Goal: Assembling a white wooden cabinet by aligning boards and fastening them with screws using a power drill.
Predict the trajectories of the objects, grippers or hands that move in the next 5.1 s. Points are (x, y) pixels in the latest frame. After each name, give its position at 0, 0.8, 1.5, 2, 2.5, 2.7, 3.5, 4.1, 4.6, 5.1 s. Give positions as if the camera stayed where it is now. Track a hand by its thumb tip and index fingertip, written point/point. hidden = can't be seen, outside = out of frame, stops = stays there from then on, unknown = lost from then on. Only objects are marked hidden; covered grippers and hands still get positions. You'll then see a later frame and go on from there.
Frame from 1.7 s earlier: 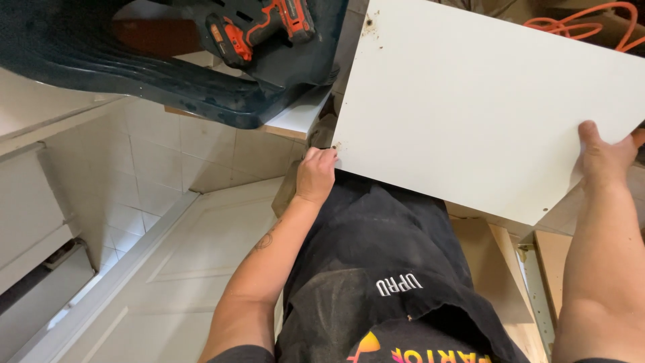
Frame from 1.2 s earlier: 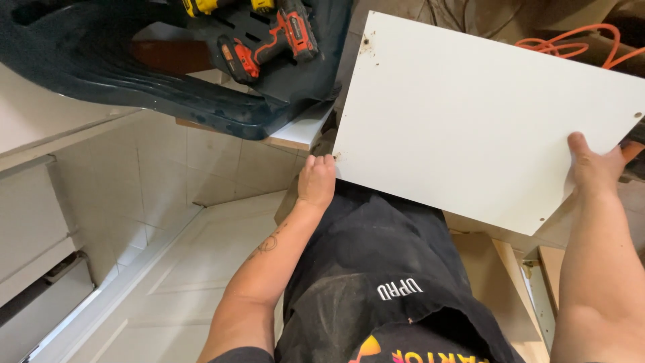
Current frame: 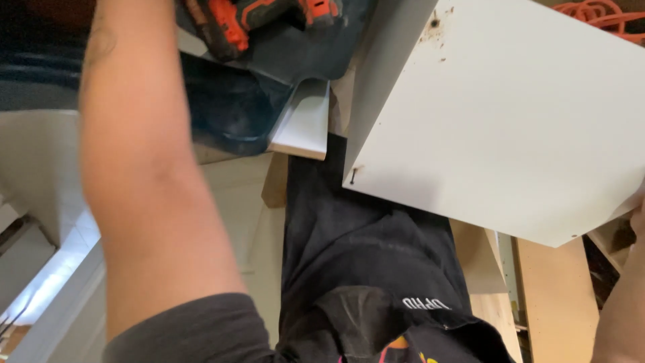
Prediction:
white wooden cabinet assembly: (509, 111) (517, 117) (520, 120) (514, 113) (524, 112) (521, 111) (515, 116) (514, 123) (513, 126) (520, 126)
yellow cordless drill: hidden (295, 299) (309, 295) (317, 311) (313, 310) (319, 309) (323, 289) (322, 282) (325, 275) (294, 275)
left hand: (234, 76)/(228, 38) (318, 287)/(302, 287) (326, 287)/(313, 271) (325, 302)/(311, 304) (330, 302)/(314, 289) (339, 302)/(319, 280) (334, 291)/(317, 270) (338, 285)/(318, 271) (338, 280)/(321, 262) (307, 282)/(294, 261)
right hand: (637, 162)/(630, 166) (639, 151)/outside (636, 151)/outside (643, 157)/outside outside outside (642, 161)/outside (638, 167)/outside (635, 167)/outside (642, 172)/outside

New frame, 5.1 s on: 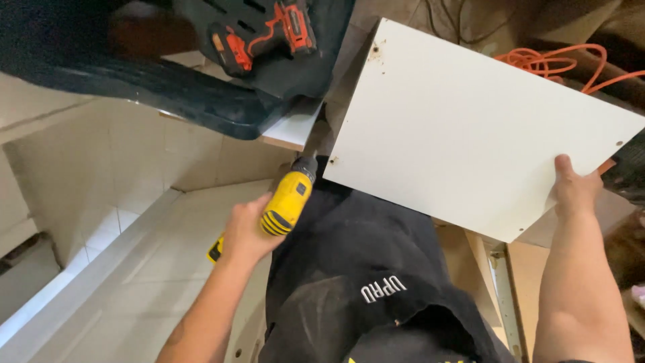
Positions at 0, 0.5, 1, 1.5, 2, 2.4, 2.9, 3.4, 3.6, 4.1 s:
white wooden cabinet assembly: (472, 131) (475, 139) (465, 141) (470, 148) (447, 128) (437, 113) (406, 98) (415, 94) (418, 105) (442, 114)
yellow cordless drill: (276, 210) (206, 45) (227, 19) (224, 14) (224, 14) (224, 14) (224, 14) (229, 13) (230, 17) (214, 57)
left hand: (287, 224)/(278, 209) (228, 61)/(211, 21) (240, 30)/outside (374, 59)/(368, 29) (407, 19)/(397, 20) (389, 9)/(388, 20) (379, 26)/(368, 19) (245, 56)/outside (245, 37)/outside (232, 85)/(235, 37)
right hand: (563, 161)/(582, 161) (570, 154)/(579, 170) (564, 154)/(572, 162) (564, 154)/(572, 163) (563, 150)/(572, 158) (520, 55)/(527, 46) (383, 11)/(378, 3) (362, 17)/(395, 17) (361, 16)/(385, 31) (352, 22)/(382, 29)

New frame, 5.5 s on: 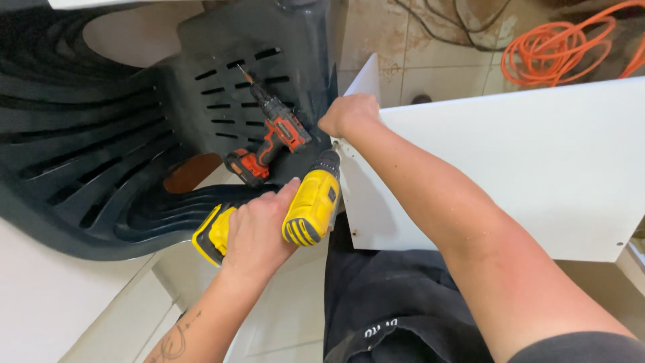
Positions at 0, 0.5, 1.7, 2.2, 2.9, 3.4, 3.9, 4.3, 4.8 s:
white wooden cabinet assembly: (489, 171) (494, 171) (494, 176) (493, 177) (491, 182) (467, 175) (428, 179) (458, 180) (504, 174)
yellow cordless drill: (287, 212) (285, 210) (289, 216) (287, 210) (226, 185) (227, 170) (257, 197) (287, 222) (297, 226)
left hand: (303, 227)/(300, 186) (291, 226)/(292, 205) (298, 233)/(289, 201) (296, 224)/(287, 198) (236, 187)/(229, 167) (238, 170)/(223, 152) (274, 203)/(257, 167) (308, 227)/(300, 196) (314, 233)/(304, 203)
right hand: (325, 119)/(343, 118) (326, 119)/(342, 120) (331, 119)/(342, 123) (321, 122)/(341, 121) (326, 118)/(351, 115) (328, 118)/(361, 110) (336, 123)/(359, 119) (333, 123)/(369, 110) (338, 118)/(365, 115)

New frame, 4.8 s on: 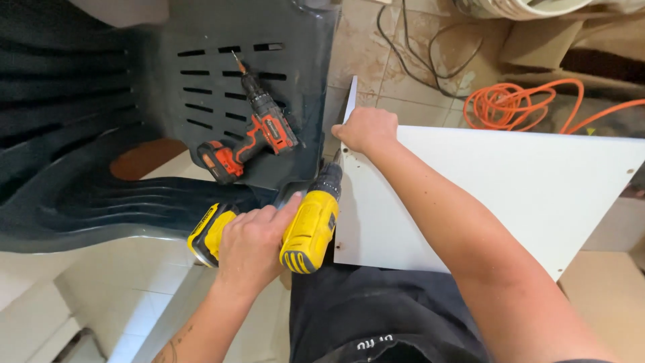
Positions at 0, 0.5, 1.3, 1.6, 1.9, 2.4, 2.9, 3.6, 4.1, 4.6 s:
yellow cordless drill: (287, 228) (292, 224) (300, 216) (301, 211) (302, 213) (290, 213) (203, 153) (213, 153) (211, 158) (211, 158)
left hand: (300, 238)/(295, 204) (311, 237)/(304, 205) (310, 234)/(305, 213) (311, 232)/(302, 206) (313, 226)/(296, 207) (300, 227)/(296, 194) (205, 154)/(202, 133) (225, 160)/(210, 132) (341, 264)/(322, 261) (346, 238)/(341, 228)
right hand: (333, 124)/(357, 127) (331, 128)/(353, 130) (325, 123)/(346, 128) (326, 123)/(345, 128) (329, 124)/(342, 125) (328, 124)/(346, 126) (329, 122)/(355, 125) (467, 137)/(487, 134) (455, 135)/(479, 139) (510, 139)/(523, 151)

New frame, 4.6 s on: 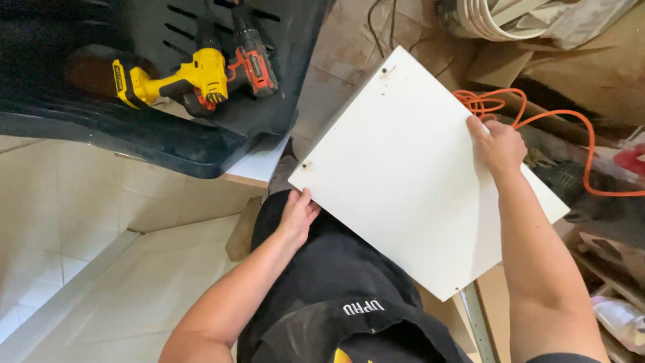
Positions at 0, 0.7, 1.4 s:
white wooden cabinet assembly: (428, 173) (430, 155) (392, 186)
left hand: (309, 187)/(305, 182) (354, 76)/(354, 61) (442, 82)/(458, 71)
right hand: (467, 119)/(475, 135) (526, 165)/(522, 178) (433, 253)/(420, 238)

